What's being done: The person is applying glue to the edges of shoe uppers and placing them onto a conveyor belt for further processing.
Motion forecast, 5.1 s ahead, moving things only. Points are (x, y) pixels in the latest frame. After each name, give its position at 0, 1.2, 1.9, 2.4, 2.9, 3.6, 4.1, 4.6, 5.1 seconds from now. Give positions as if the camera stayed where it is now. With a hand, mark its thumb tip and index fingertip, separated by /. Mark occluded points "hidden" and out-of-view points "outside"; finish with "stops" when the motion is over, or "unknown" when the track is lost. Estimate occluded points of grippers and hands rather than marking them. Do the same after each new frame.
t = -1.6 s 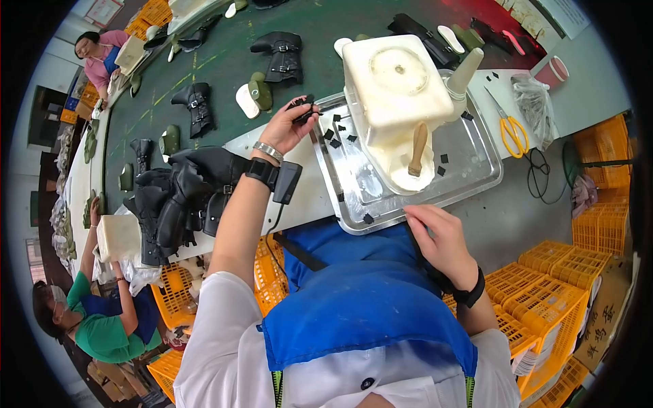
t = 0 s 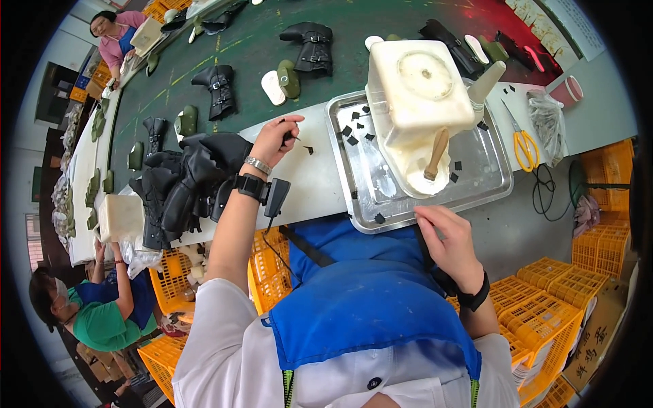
bunch of small black scraps: (289, 136) (362, 106) (350, 129) (353, 131) (365, 129) (335, 135) (322, 131) (322, 116) (350, 117)
left hand: (294, 123)/(300, 120) (366, 112)/(365, 107) (349, 144)/(346, 124) (346, 140)/(344, 128) (366, 136)/(371, 126) (339, 126)/(344, 126) (328, 117)/(329, 115) (338, 105)/(336, 109) (345, 122)/(346, 112)

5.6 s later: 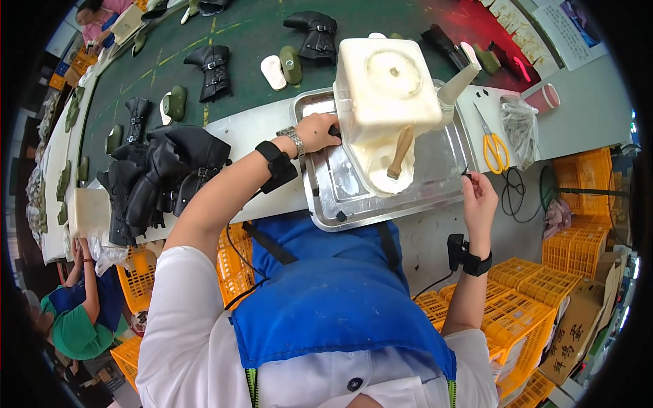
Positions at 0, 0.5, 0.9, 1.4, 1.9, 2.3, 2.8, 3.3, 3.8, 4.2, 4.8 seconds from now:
bunch of small black scraps: (334, 131) (318, 150) (306, 171) (288, 206) (243, 192) (272, 181) hidden hidden hidden hidden hidden
left hand: (336, 138)/(335, 132) (319, 160)/(319, 158) (325, 188)/(323, 188) (300, 195)/(308, 196) (246, 176)/(246, 179) (280, 159)/(287, 160) (287, 153)/(297, 165) (251, 141)/(254, 159) (226, 165)/(225, 159) (239, 171)/(236, 172) (242, 166)/(244, 169)
right hand: (465, 178)/(467, 176) (462, 179)/(463, 176) (446, 185)/(448, 179) (345, 218)/(349, 214) (347, 210)/(349, 208) (281, 182)/(279, 171) (283, 191)/(281, 183) (295, 192)/(289, 186) (328, 205)/(322, 196) (338, 212)/(334, 204) (335, 212)/(331, 205)

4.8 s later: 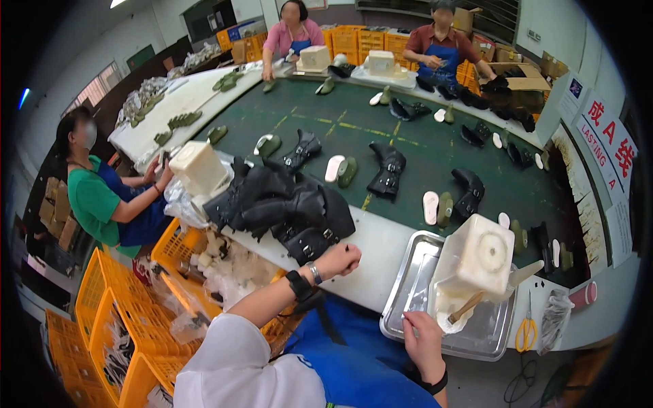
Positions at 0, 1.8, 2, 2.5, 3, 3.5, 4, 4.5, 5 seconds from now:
left hand: (356, 253)/(355, 255) (188, 315)/(204, 324) (204, 334)/(208, 341) (190, 339)/(187, 334) (192, 247)/(199, 248) (133, 304)/(137, 304) (156, 307)/(161, 305) (310, 242)/(325, 236) (396, 135)/(400, 138)
right hand: (407, 323)/(407, 316) (313, 336)/(307, 329) (317, 338)/(312, 330) (322, 340)/(316, 332) (349, 342)/(344, 334) (345, 337)/(339, 330) (320, 331)/(315, 325) (356, 329)/(352, 322) (369, 318)/(374, 318)

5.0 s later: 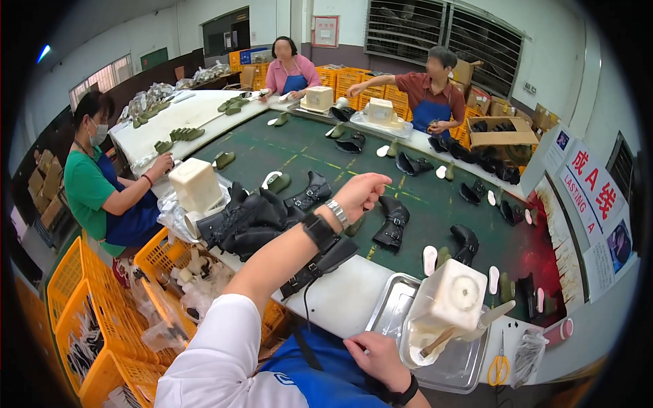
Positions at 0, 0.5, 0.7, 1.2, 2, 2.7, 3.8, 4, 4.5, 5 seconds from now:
left hand: (386, 184)/(389, 187) (108, 276)/(114, 276) (112, 302)/(121, 302) (122, 266)/(128, 263) (415, 258)/(417, 254) (447, 335)/(469, 304) (448, 317)/(458, 331) (440, 320)/(449, 332) (390, 299)/(404, 314) (356, 290)/(371, 297)
right hand: (347, 342)/(351, 342) (323, 347)/(325, 346) (309, 347)/(311, 346) (309, 340)/(310, 338) (336, 310)/(337, 302) (526, 239)/(518, 227) (502, 269)/(498, 253) (497, 269)/(493, 253) (449, 249)/(430, 225) (383, 218)/(373, 209)

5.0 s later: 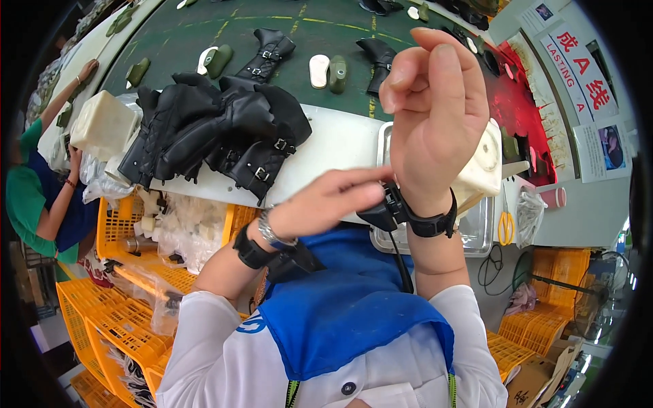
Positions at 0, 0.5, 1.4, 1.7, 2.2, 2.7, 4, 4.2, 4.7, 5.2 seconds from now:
black buckled boot upper: (272, 150) (272, 150) (272, 150) (272, 150) (272, 150) (272, 150) (412, 170) (397, 166) (382, 177) (412, 221)
wooden glue brush: (463, 208) (463, 208) (463, 208) (463, 208) (463, 208) (463, 208) (463, 208) (463, 208) (468, 214) (486, 232)
left hand: (372, 177)/(387, 176) (335, 185)/(335, 209) (368, 272)/(363, 235) (380, 266)/(356, 242) (365, 187)/(356, 222) (300, 162)/(302, 162) (390, 215)/(400, 152) (394, 211)/(389, 154) (376, 210)/(384, 174) (408, 230)/(412, 228)
right hand: (446, 57)/(416, 36) (435, 55)/(396, 26) (600, 193)/(598, 160) (596, 257)/(606, 230) (553, 154)/(545, 94) (393, 108)/(379, 86) (414, 213)/(428, 197) (474, 232)/(481, 219) (455, 210)/(461, 203) (477, 227)/(477, 230)

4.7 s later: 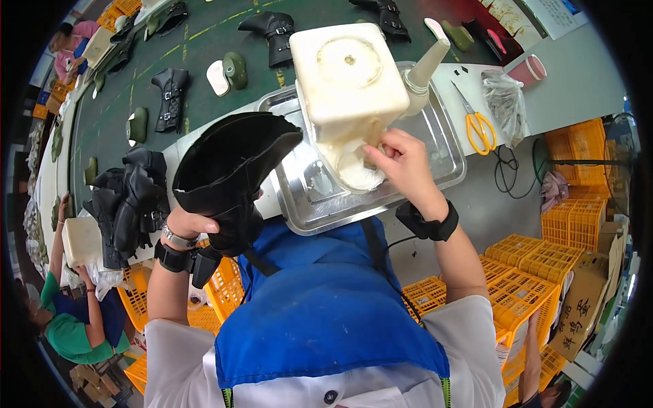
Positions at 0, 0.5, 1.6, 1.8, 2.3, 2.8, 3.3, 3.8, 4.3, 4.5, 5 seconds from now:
black buckled boot upper: (233, 178) (288, 205) (298, 206) (306, 211) (309, 204) (295, 194) (285, 187) (262, 160) (266, 165) (258, 159) (246, 151)
wooden glue brush: (380, 153) (414, 165) (404, 185) (400, 173) (379, 140) (386, 145) (363, 144) (339, 176) (335, 147) (323, 173) (332, 173)
left hand: (214, 228)/(240, 172) (258, 231)/(303, 209) (266, 261)/(297, 203) (279, 261)/(301, 193) (292, 229)/(300, 186) (282, 221)/(283, 174) (276, 215)/(272, 167) (262, 189)/(252, 144) (264, 198)/(257, 152) (259, 192)/(246, 145) (244, 175)/(237, 141)
right hand: (368, 153)/(376, 139) (408, 161)/(411, 164) (399, 190)/(395, 176) (391, 179)/(387, 166) (365, 147)/(368, 145) (372, 147)/(372, 144) (350, 145)/(350, 142) (331, 174)/(331, 167) (332, 148)/(333, 137) (326, 172)/(323, 162) (327, 180)/(321, 170)

